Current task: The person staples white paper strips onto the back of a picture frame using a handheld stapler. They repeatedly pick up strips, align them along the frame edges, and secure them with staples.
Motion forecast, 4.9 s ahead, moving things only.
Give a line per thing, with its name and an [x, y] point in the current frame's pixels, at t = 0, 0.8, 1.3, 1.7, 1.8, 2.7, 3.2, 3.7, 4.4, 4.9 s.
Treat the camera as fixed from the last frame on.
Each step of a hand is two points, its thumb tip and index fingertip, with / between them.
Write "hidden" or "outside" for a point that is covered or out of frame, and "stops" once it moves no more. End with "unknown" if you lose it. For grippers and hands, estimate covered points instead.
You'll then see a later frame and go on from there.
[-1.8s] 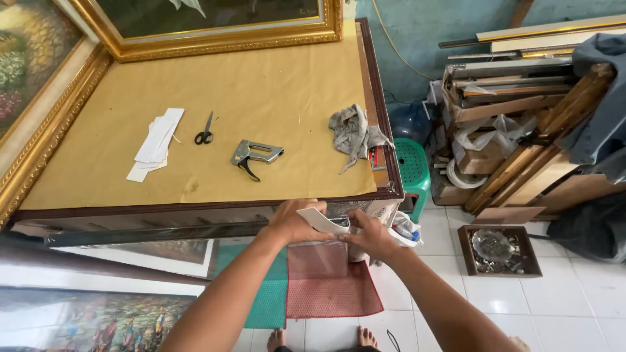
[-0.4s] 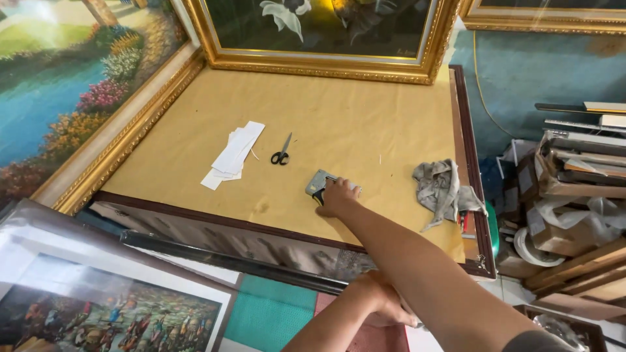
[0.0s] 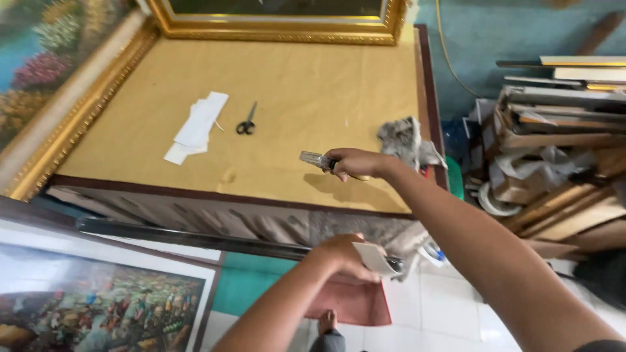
silver staple gun: [321, 161] outside outside outside outside outside [416, 302] [380, 191] [374, 175] [374, 175]
black glazed picture frame: [245, 259] outside outside outside outside outside outside [256, 304] [265, 257] [265, 258]
white paper strip: [375, 259] outside outside outside outside outside outside [381, 288] [379, 221] [378, 218]
left hand: [381, 286]/[376, 253] outside outside outside outside outside outside [379, 294]/[381, 276] [379, 220]/[367, 226] [374, 210]/[365, 222]
right hand: [342, 177]/[326, 171] [420, 327]/[426, 351] outside outside outside outside [434, 325]/[419, 313] [378, 213]/[388, 188] [404, 219]/[381, 214] [396, 227]/[385, 220]

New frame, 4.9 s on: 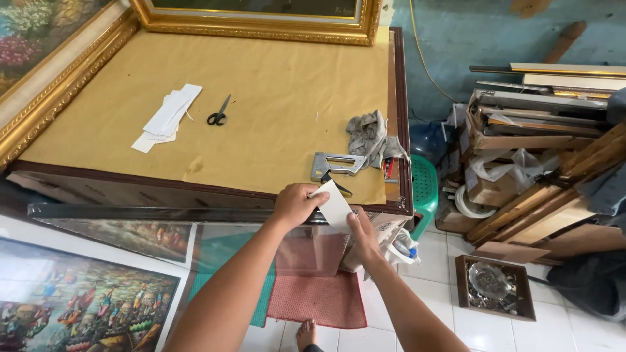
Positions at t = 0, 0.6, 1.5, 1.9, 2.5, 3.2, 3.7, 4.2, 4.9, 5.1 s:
silver staple gun: [336, 165] [336, 165] [336, 165] [336, 165] [329, 166] [386, 335] outside outside outside outside
black glazed picture frame: [215, 241] [216, 250] [234, 266] [214, 267] [185, 267] [224, 339] outside outside outside outside
white paper strip: [334, 204] [336, 222] [342, 242] [339, 246] [344, 274] outside outside outside stops
left hand: [328, 196]/[319, 208] [331, 208]/[323, 213] [331, 249]/[332, 231] [320, 259]/[328, 238] [323, 287]/[325, 265] outside/[329, 348] outside outside outside outside
right hand: [351, 214]/[344, 209] [343, 215]/[346, 223] [335, 249]/[336, 223] [332, 261]/[337, 236] [328, 199]/[334, 162] [365, 319]/[375, 330] outside outside outside outside

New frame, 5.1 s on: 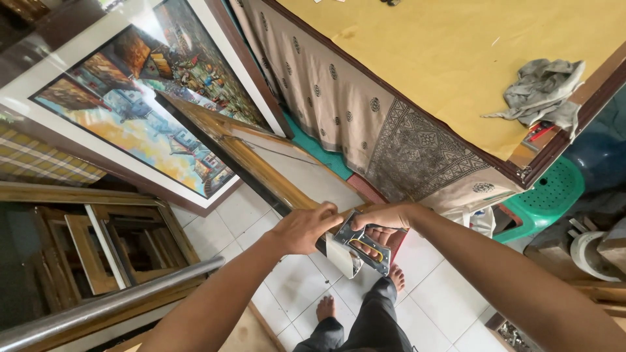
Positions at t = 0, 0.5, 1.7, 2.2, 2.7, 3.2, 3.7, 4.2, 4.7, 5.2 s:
silver staple gun: [363, 243] [362, 237] [461, 86] [472, 94] stops
black glazed picture frame: [266, 171] [266, 171] [329, 117] [337, 112] [334, 105] [339, 104] [338, 104] [341, 104] [332, 117] [376, 131]
white paper strip: [339, 255] [341, 254] [437, 147] [442, 149] [446, 150] [451, 152] [447, 152] [456, 145] [420, 119] [507, 139]
left hand: [320, 230]/[347, 220] [321, 223]/[348, 224] [409, 155]/[425, 128] [394, 115]/[412, 87] [373, 89]/[373, 76] [424, 123]/[442, 112] [425, 151]/[455, 124] [383, 108]/[410, 82] [270, 21]/[279, 13] [306, 25]/[314, 17]
right hand: [350, 231]/[353, 247] [342, 224]/[356, 239] [449, 103]/[464, 82] [432, 87]/[434, 111] [409, 127]/[428, 111] [479, 130]/[473, 131] [482, 144]/[470, 132] [400, 118]/[423, 102] [330, 75]/[340, 68] [384, 87]/[397, 78]

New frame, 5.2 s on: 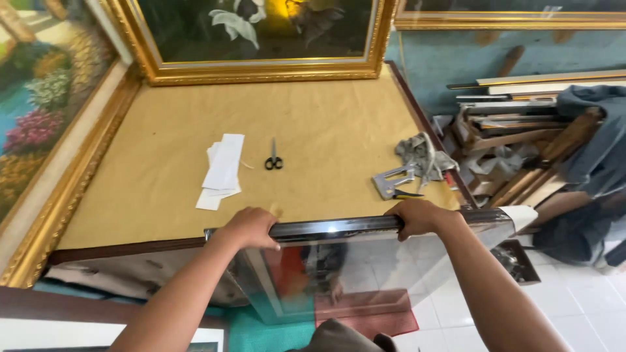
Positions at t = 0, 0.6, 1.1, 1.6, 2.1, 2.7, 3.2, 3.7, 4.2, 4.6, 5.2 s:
black glazed picture frame: [357, 259] [374, 263] [379, 256] stops
white paper strip: [519, 217] [522, 207] hidden hidden hidden [498, 206] stops
white paper strip: hidden hidden hidden [210, 152] [203, 154] [239, 220] [239, 238] [240, 238] [244, 239] [248, 236] [239, 237]
left hand: [278, 249]/[270, 235] [323, 236]/[317, 226] [222, 225]/[227, 232] [173, 242]/[185, 243] [166, 216]/[178, 218] [214, 238]/[217, 215] [237, 253]/[234, 233] [235, 249]/[221, 251] [247, 258]/[231, 228] [246, 245]/[241, 230] [242, 250]/[238, 236]
right hand: [400, 242]/[391, 226] [399, 229]/[399, 217] [321, 191]/[325, 202] [193, 196]/[200, 164] [223, 152]/[214, 148] [259, 224]/[265, 208] [249, 232]/[247, 222] [261, 225]/[259, 221] [249, 233]/[244, 221] [258, 234]/[264, 223] [238, 244]/[242, 222]

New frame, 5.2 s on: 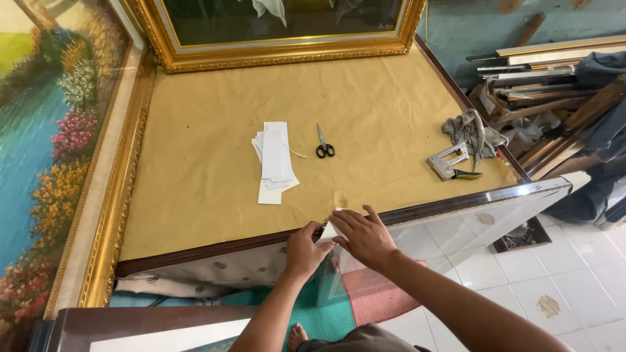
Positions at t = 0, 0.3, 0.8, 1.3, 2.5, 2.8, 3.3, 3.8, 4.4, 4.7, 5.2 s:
silver staple gun: [449, 162] [449, 162] [449, 162] [449, 163] outside outside outside outside [387, 288] [389, 177] [399, 161]
black glazed picture frame: [438, 235] [443, 236] [461, 240] [459, 245] [468, 348] outside outside outside [456, 342] [444, 301] [456, 254]
white paper strip: [577, 181] [586, 188] [594, 194] [605, 200] hidden hidden hidden hidden hidden hidden hidden
white paper strip: [330, 232] [337, 237] [349, 251] [352, 253] outside outside outside outside outside [366, 314] [350, 257]
left hand: [335, 244]/[326, 231] [337, 252]/[330, 228] [342, 260]/[345, 243] [343, 267]/[346, 245] outside outside outside outside outside [360, 331]/[361, 307] [351, 273]/[340, 245]
right hand: [332, 239]/[331, 217] [336, 248]/[338, 227] [344, 237]/[337, 213] [465, 172]/[452, 158] outside outside outside outside [396, 306]/[382, 283] [393, 195]/[394, 172] [349, 241]/[344, 237]

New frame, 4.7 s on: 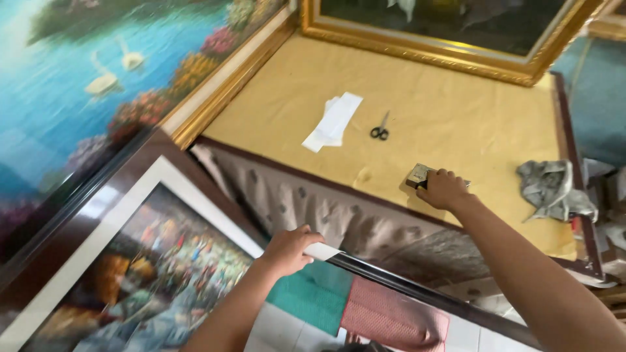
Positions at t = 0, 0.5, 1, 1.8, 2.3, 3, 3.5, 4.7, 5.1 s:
silver staple gun: [424, 178] [445, 172] stops
black glazed picture frame: [411, 313] [450, 271] [417, 266] [405, 251] [411, 260] [404, 270] [405, 277] [423, 292] [426, 302]
white paper strip: [322, 251] [336, 204] [315, 216] [299, 227] [315, 224] [311, 231] [312, 234] [308, 243] [315, 256]
left hand: [309, 259]/[321, 244] [330, 216]/[335, 192] [310, 223]/[312, 221] [264, 222]/[289, 227] [288, 202]/[303, 215] [332, 206]/[321, 225] [329, 202]/[333, 219] [295, 239]/[309, 240] [295, 245]/[311, 247]
right hand: [416, 193]/[432, 177] [339, 186]/[343, 191] [308, 192]/[317, 198] [298, 205]/[314, 212] [299, 215]/[317, 222] [291, 225]/[311, 227] [295, 231]/[303, 223] [322, 220]/[314, 219] [405, 188]/[409, 176]

